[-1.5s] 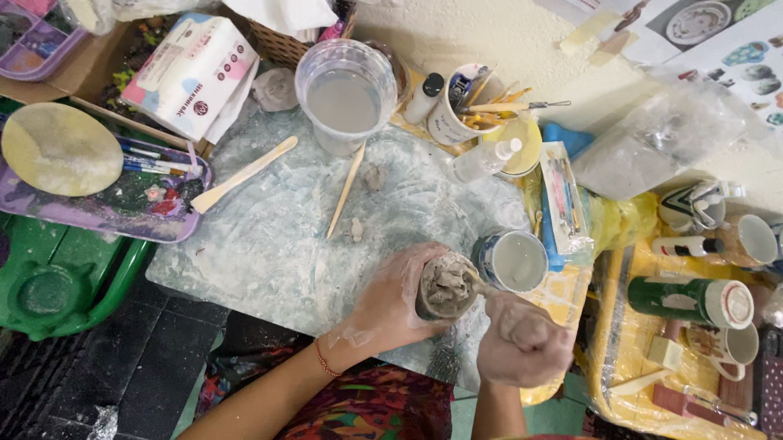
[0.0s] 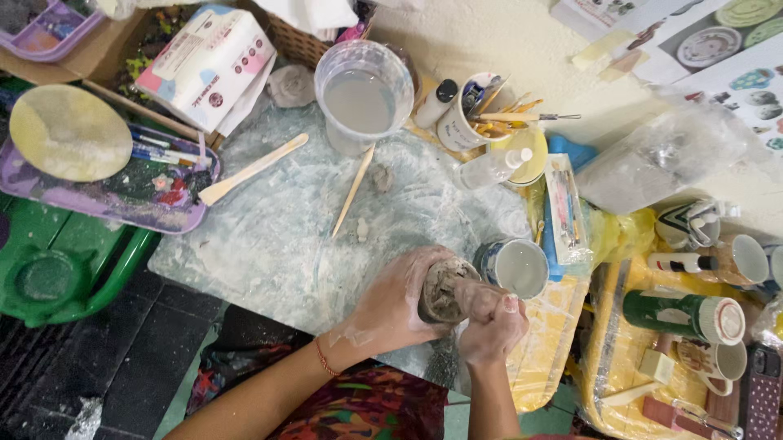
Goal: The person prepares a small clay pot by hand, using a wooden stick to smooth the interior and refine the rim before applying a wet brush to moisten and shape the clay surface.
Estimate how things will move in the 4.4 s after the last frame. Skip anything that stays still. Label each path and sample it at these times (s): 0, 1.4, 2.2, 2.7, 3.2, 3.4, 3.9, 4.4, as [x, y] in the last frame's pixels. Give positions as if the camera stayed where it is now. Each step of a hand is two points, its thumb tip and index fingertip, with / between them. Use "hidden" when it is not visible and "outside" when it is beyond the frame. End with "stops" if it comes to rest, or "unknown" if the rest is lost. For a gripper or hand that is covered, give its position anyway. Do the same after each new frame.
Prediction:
clay-coated wooden stirring stick: [455, 286] [458, 296] [460, 293] [460, 285] [491, 306] [492, 285] [474, 269] hidden
right hand: [514, 295]/[496, 323] [546, 317]/[506, 338] [532, 313]/[511, 340] [524, 275]/[497, 314] [611, 361]/[554, 382] [579, 295]/[548, 323] [547, 244]/[527, 284] [484, 255]/[491, 289]

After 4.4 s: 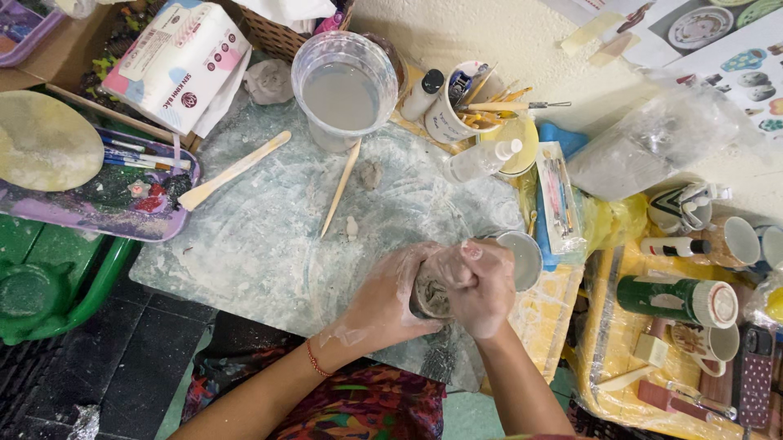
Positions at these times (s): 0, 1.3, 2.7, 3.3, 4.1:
right hand: [474, 249]/[483, 283] [456, 373]/[464, 374] [533, 363]/[516, 381] [487, 381]/[472, 384] [526, 299]/[515, 331]

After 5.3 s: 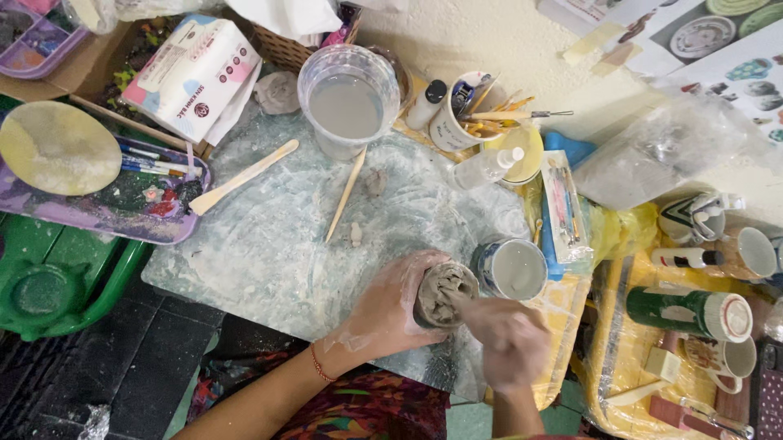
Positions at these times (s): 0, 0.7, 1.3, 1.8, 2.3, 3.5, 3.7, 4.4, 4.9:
clay-coated wooden stirring stick: [456, 301] [451, 291] [463, 306] [476, 309] [474, 317] [480, 312] [485, 309] [480, 326] [468, 315]
right hand: [524, 330]/[503, 352] [483, 294]/[482, 322] [524, 338]/[507, 357] [533, 306]/[501, 326] [513, 299]/[488, 309] [534, 342]/[498, 301] [530, 324]/[501, 294] [490, 339]/[502, 321] [480, 337]/[485, 332]

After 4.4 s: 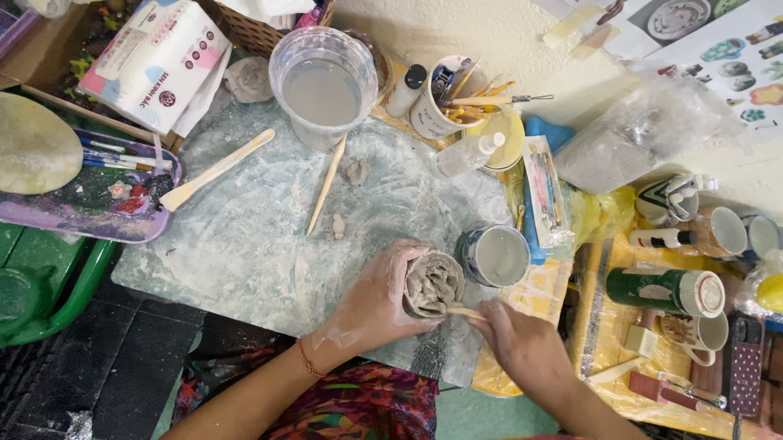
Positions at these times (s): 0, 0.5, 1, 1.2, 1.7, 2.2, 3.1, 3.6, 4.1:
clay-coated wooden stirring stick: [467, 313] [455, 303] [455, 313] [456, 315] [470, 305] [485, 303] [468, 288] [461, 287] [485, 310]
right hand: [477, 326]/[488, 308] [467, 324]/[472, 319] [477, 332]/[481, 332] [486, 332]/[496, 335] [505, 351]/[483, 316] [515, 339]/[516, 321] [474, 302]/[483, 292] [464, 291]/[472, 283] [541, 355]/[524, 333]

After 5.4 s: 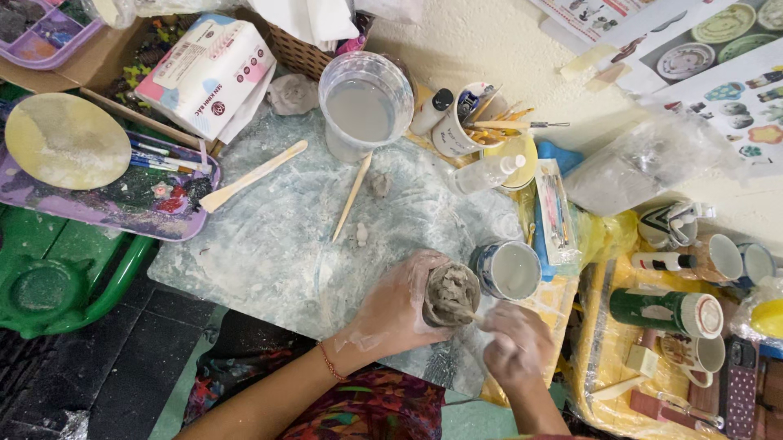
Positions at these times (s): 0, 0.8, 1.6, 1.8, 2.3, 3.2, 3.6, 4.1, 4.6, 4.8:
clay-coated wooden stirring stick: [472, 318] [481, 309] [472, 301] [495, 325] [473, 318] [475, 311] [468, 317] [471, 302] [483, 318] [459, 304]
right hand: [510, 331]/[495, 321] [510, 325]/[507, 317] [475, 295]/[473, 299] [537, 330]/[522, 331] [477, 317]/[477, 315] [499, 314]/[492, 314] [479, 311]/[474, 312] [486, 307]/[481, 306] [502, 326]/[490, 330] [467, 319]/[467, 313]

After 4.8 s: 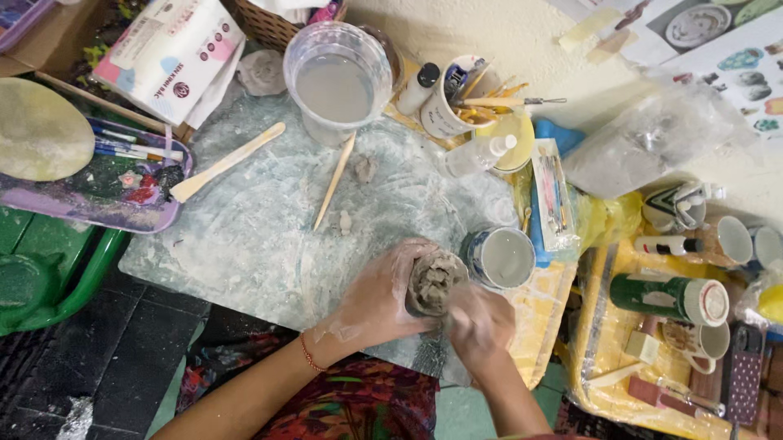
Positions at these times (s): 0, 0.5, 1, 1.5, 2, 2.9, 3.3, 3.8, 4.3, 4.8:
clay-coated wooden stirring stick: [449, 291] [453, 289] [460, 304] [496, 299] [499, 273] [445, 289] [465, 294] [482, 273] [468, 256] [460, 294]
right hand: [457, 307]/[458, 300] [466, 296]/[466, 294] [471, 303]/[465, 301] [527, 297]/[515, 296] [523, 265]/[506, 266] [456, 291]/[466, 284] [512, 334]/[497, 304] [519, 284]/[501, 274] [486, 247]/[469, 253] [482, 301]/[468, 293]

